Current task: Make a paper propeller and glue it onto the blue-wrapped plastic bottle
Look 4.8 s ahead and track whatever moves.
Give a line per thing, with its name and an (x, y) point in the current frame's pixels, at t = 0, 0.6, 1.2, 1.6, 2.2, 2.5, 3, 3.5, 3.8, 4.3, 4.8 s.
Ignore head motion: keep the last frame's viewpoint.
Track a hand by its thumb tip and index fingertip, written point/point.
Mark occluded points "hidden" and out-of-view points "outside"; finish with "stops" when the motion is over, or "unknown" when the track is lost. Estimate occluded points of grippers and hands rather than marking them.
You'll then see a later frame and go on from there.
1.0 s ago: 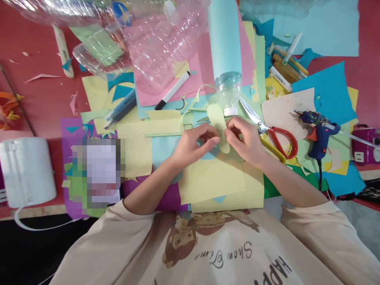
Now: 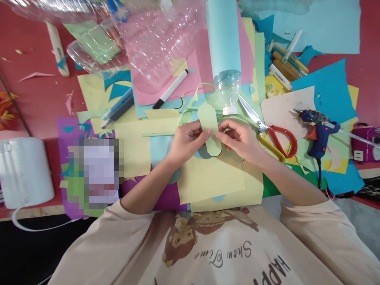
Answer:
light green paper propeller blades: (210, 129) (213, 126) (213, 131) (217, 138) (217, 138) (217, 136) (217, 135) (217, 136) (218, 137) (217, 135) (215, 131)
left hand: (218, 130)/(209, 137) (204, 126)/(205, 116) (213, 126)/(205, 126) (218, 136)/(212, 126) (223, 138)/(219, 144) (224, 136)/(217, 144) (224, 136)/(210, 146) (223, 134)/(213, 143) (219, 135)/(204, 145) (217, 133)/(200, 144) (218, 130)/(206, 143)
right hand: (213, 137)/(220, 137) (213, 136)/(226, 140) (220, 126)/(221, 131) (221, 127)/(226, 131) (221, 129)/(235, 134) (221, 128)/(236, 135) (224, 124)/(235, 136) (225, 122)/(236, 134) (225, 122)/(236, 134) (221, 126)/(233, 135) (214, 138)/(228, 140)

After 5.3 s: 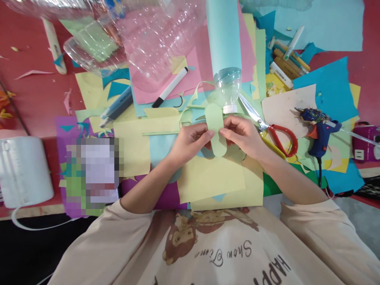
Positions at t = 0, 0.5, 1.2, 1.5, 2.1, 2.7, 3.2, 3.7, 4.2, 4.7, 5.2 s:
light green paper propeller blades: (216, 130) (216, 131) (216, 130) (216, 130) (219, 137) (215, 132) (214, 130) (216, 129) (216, 129) (215, 131) (215, 126)
right hand: (216, 132)/(229, 136) (215, 134)/(230, 137) (213, 135)/(221, 135) (213, 134)/(221, 136) (215, 134)/(224, 136) (215, 134)/(221, 135) (213, 136)/(223, 131) (219, 133)/(217, 134) (221, 133)/(219, 135) (221, 133)/(218, 138) (218, 132)/(221, 124)

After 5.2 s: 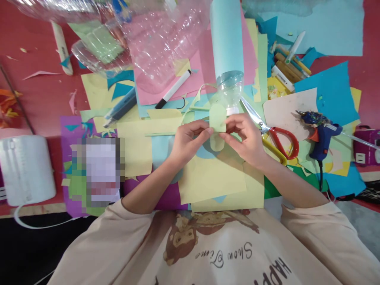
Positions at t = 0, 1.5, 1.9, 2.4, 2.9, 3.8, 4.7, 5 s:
left hand: (217, 128)/(211, 136) (214, 133)/(212, 124) (221, 136)/(223, 132) (219, 134)/(224, 129) (216, 136)/(225, 131) (217, 133)/(215, 129) (218, 131)/(209, 140) (213, 131)/(208, 139)
right hand: (220, 134)/(224, 126) (218, 133)/(230, 136) stops

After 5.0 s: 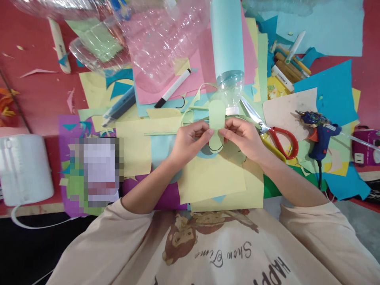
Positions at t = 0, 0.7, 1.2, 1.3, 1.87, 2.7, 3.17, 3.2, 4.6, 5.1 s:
light green paper propeller blades: (217, 126) (215, 133) (218, 132) (218, 132) (220, 126) (215, 131) (217, 142) (217, 142) (218, 137) (217, 137)
left hand: (213, 130)/(207, 139) (217, 136)/(204, 144) (213, 133)/(209, 144) (212, 133)/(210, 143) (211, 129)/(204, 137) (216, 129)/(206, 138) (218, 134)/(219, 134) (217, 134)/(220, 134) (217, 133)/(215, 126) (215, 131)/(216, 130)
right hand: (217, 130)/(227, 136) (215, 135)/(228, 141) (215, 137)/(225, 141) (216, 135)/(226, 141) (223, 128)/(230, 135) (213, 137)/(224, 137) (218, 135)/(224, 138) stops

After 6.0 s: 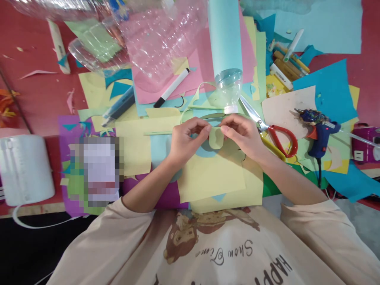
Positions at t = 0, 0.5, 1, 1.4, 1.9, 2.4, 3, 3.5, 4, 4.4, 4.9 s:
light green paper propeller blades: (216, 138) (216, 140) (215, 141) (215, 140) (215, 139) (212, 136) (191, 129) (190, 124) (189, 118) stops
blue-wrapped plastic bottle: (226, 48) (226, 48) (226, 48) (226, 48) (226, 48) (226, 48) (234, 52) (234, 131) (225, 144) stops
dark blue hot glue gun: (321, 130) (321, 130) (321, 130) (321, 130) (321, 130) (321, 130) (321, 130) (321, 130) (321, 130) (321, 128) (325, 122)
left hand: (213, 126)/(210, 132) (216, 131)/(213, 136) (214, 131)/(212, 136) (211, 130)/(210, 135) (210, 128)/(207, 133) (203, 125)/(203, 131) (182, 113)/(185, 113) (196, 132)/(201, 112) (224, 168)/(235, 144) (226, 180)/(235, 143) (227, 180)/(234, 143)
right hand: (219, 128)/(222, 132) (217, 131)/(219, 135) (217, 131)/(221, 135) (219, 129)/(221, 133) (219, 127)/(223, 131) (222, 125)/(222, 131) (239, 120)/(236, 114) (244, 186)/(237, 177) (299, 149)/(303, 146) (305, 140)/(325, 141) unknown

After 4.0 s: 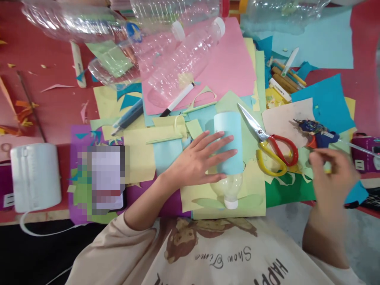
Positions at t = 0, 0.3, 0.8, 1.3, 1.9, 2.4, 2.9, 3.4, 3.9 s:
blue-wrapped plastic bottle: (229, 154) (228, 155) (228, 154) (228, 155) (228, 152) (216, 156) (225, 154) (221, 154) (217, 160)
dark blue hot glue gun: (321, 136) (320, 138) (323, 134) (329, 125) (272, 146) (262, 150) (280, 139) (268, 142) (276, 138)
left hand: (227, 177)/(238, 153) (229, 189)/(237, 152) (230, 189)/(236, 152) (230, 190)/(237, 151) (230, 186)/(237, 141) (222, 176)/(231, 148) (235, 178)/(237, 141) (228, 178)/(228, 147) (222, 184)/(224, 153)
right hand: (300, 158)/(303, 155) (306, 149)/(326, 151) unknown

